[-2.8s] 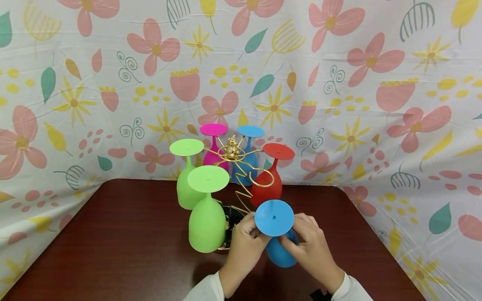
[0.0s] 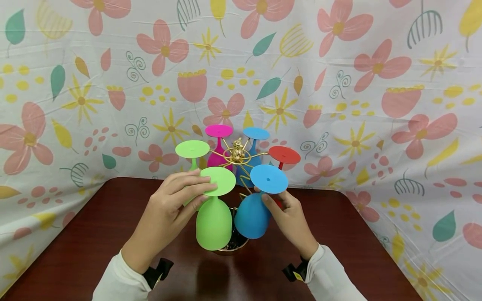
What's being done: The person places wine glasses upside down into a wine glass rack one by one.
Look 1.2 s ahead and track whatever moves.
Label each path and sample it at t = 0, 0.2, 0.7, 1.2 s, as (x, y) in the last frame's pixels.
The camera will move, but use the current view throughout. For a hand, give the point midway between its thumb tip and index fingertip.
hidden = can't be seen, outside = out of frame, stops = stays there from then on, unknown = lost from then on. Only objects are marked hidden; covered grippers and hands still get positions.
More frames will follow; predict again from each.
right hand: (269, 191) (272, 192) (274, 194) (281, 198)

